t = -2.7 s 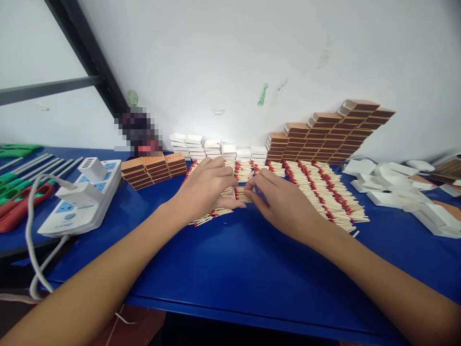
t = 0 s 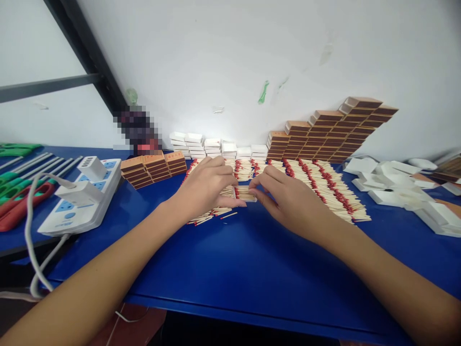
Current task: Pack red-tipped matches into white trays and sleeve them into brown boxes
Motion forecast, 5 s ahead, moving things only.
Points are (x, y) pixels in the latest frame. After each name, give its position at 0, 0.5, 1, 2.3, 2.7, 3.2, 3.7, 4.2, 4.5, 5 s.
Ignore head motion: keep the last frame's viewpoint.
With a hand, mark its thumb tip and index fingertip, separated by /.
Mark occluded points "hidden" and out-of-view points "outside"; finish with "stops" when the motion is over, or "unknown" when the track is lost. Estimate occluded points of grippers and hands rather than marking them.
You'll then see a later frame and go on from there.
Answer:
white matchbox tray: (245, 193) (232, 180) (232, 179) (246, 195) (237, 180) (233, 176) (232, 178) (233, 177) (233, 179) (243, 194)
red-tipped match: (229, 215) (227, 217) (226, 216) (246, 192) hidden hidden hidden hidden hidden hidden
pinch of red-tipped matches: hidden hidden hidden hidden hidden (222, 216) (233, 216) (231, 214) (228, 216) (243, 192)
left hand: (245, 208)/(232, 189) (233, 190)/(220, 178) (234, 187)/(220, 177) (247, 211)/(234, 191) (238, 192)/(226, 179) (232, 185)/(220, 176) (233, 188)/(220, 177) (233, 188)/(220, 176) (234, 188)/(220, 179) (244, 207)/(231, 190)
right hand: (252, 191)/(252, 194) (235, 213)/(230, 214) (230, 216)/(222, 215) (250, 189)/(250, 193) (248, 191)/(247, 193) (229, 215)/(230, 218) (245, 212)/(247, 216) (240, 213)/(242, 215) (237, 213)/(239, 217) (254, 192)/(255, 195)

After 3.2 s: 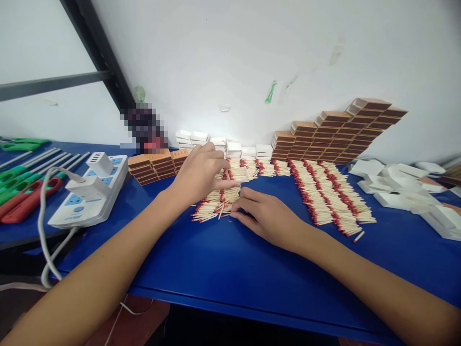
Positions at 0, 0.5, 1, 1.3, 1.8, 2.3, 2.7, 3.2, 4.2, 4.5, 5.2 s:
white matchbox tray: (238, 174) (238, 176) (238, 176) (238, 177) (249, 192) (245, 185) (238, 177) (238, 177) (239, 177) (239, 178) (249, 192)
pinch of red-tipped matches: (227, 213) (238, 214) (236, 212) (232, 214) (249, 190) hidden hidden hidden hidden hidden hidden
pinch of red-tipped matches: hidden (226, 216) (226, 216) (226, 216) (226, 216) (226, 216) (226, 215) (226, 214) (237, 212) (238, 215) (249, 190)
left hand: (237, 183)/(225, 174) (238, 186)/(225, 175) (238, 186)/(225, 174) (239, 187)/(225, 177) (249, 206)/(236, 188) (247, 197)/(233, 183) (239, 185)/(225, 177) (239, 185)/(225, 176) (240, 186)/(226, 176) (239, 187)/(225, 178) (250, 205)/(236, 188)
right hand: (234, 213)/(235, 216) (250, 210)/(251, 214) (245, 212)/(247, 213) (242, 211)/(243, 215) (260, 191)/(260, 193) (256, 195)/(255, 198) (232, 215)/(233, 213) (234, 212)/(235, 214) (246, 210)/(248, 213) (248, 213)/(249, 216) (261, 191)/(261, 193)

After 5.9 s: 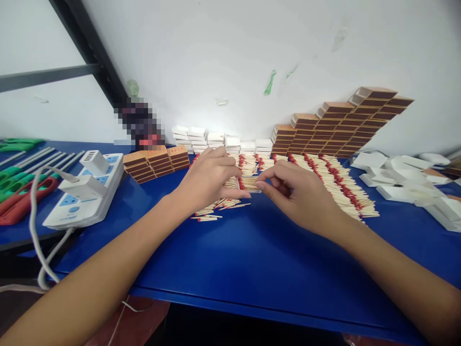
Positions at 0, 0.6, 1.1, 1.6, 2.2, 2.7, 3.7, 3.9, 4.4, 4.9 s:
white matchbox tray: (249, 184) (241, 173) (241, 173) (241, 173) (248, 187) (243, 178) (238, 171) stops
pinch of red-tipped matches: hidden (235, 208) (236, 207) (241, 204) (249, 184) hidden hidden hidden hidden hidden
pinch of red-tipped matches: hidden hidden hidden hidden hidden hidden (222, 210) (224, 212) (232, 209) (236, 208)
left hand: (250, 198)/(236, 180) (241, 186)/(227, 173) (241, 185)/(226, 174) (241, 186)/(227, 173) (248, 201)/(235, 183) (245, 191)/(231, 178) (238, 183)/(225, 171) (239, 180)/(225, 171) (238, 181)/(224, 171) (239, 185)/(225, 173)
right hand: (260, 185)/(260, 190) (245, 206)/(245, 210) (245, 208)/(245, 210) (252, 201)/(251, 205) (262, 185)/(262, 188) (253, 193)/(250, 195) (236, 213)/(228, 213) (235, 212)/(232, 215) (241, 207)/(240, 208) (244, 204)/(246, 208)

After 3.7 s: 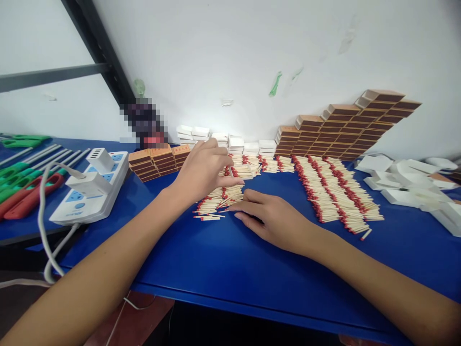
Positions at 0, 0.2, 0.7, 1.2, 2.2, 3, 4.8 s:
white matchbox tray: (242, 171) (242, 171) (243, 172) (244, 174) (254, 186) (251, 181) (247, 180)
pinch of red-tipped matches: (225, 210) (227, 212) (235, 209) (239, 208) (254, 184) hidden hidden
left hand: (242, 183)/(229, 171) (242, 181)/(228, 171) (242, 181)/(228, 171) (243, 186)/(229, 173) (255, 202)/(241, 183) (252, 194)/(239, 179) (249, 192)/(238, 176)
right hand: (239, 212)/(230, 213) (238, 212)/(235, 214) (244, 207)/(243, 208) (247, 204)/(249, 208) (264, 184)/(266, 187) (258, 192)/(256, 195) unknown

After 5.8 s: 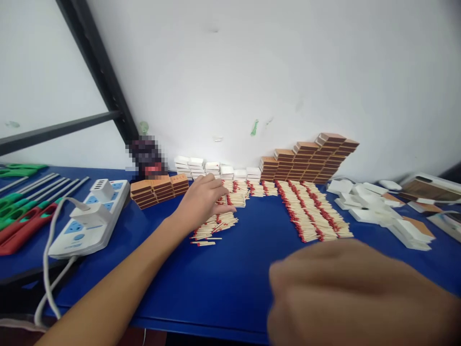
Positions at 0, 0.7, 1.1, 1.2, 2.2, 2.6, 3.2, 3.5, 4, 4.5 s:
white matchbox tray: (236, 200) (233, 203) (233, 203) (233, 202) (234, 201) (235, 202) (242, 211) (243, 211) (244, 210) (246, 207)
brown matchbox sleeve: (331, 137) (331, 137) (329, 136) (329, 136) (326, 137) (284, 192) (262, 213) (263, 211) (263, 211) (267, 209)
left hand: (234, 208)/(223, 198) (234, 212)/(225, 200) (234, 211)/(225, 199) (235, 213)/(225, 199) (234, 209)/(224, 199) (237, 211)/(226, 200) (242, 222)/(231, 207) (244, 222)/(235, 206) (245, 220)/(237, 208) (247, 216)/(239, 203)
right hand: outside (321, 124)/(329, 132) (318, 134)/(337, 135) (318, 133)/(338, 133) (320, 131)/(340, 133) (275, 199)/(283, 197) (264, 221)/(257, 213) (263, 220)/(256, 208) (263, 218)/(256, 205) (265, 217)/(258, 204)

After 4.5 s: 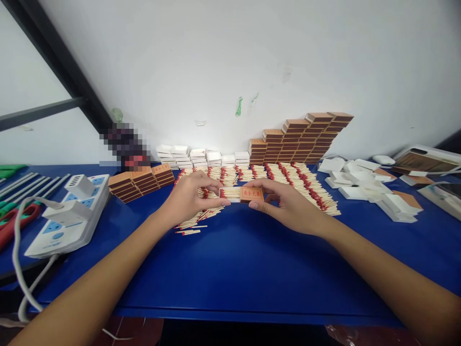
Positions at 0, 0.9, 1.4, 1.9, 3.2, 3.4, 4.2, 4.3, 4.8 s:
brown matchbox sleeve: (251, 194) (252, 198) (252, 196) (247, 206) (142, 166) (142, 165) (142, 169) stops
left hand: (230, 204)/(224, 190) (231, 207)/(226, 196) (235, 208)/(228, 194) (252, 229)/(241, 191) (166, 167)/(157, 164) (165, 167)/(157, 162) (162, 175)/(155, 159) (167, 166)/(156, 151) (204, 182)/(202, 185)
right hand: (249, 203)/(243, 190) (249, 205)/(241, 196) (247, 203)/(243, 192) (251, 204)/(238, 182) (250, 200)/(239, 186) (251, 199)/(239, 187) (251, 200)/(239, 190) (249, 201)/(240, 194) (210, 161)/(208, 159)

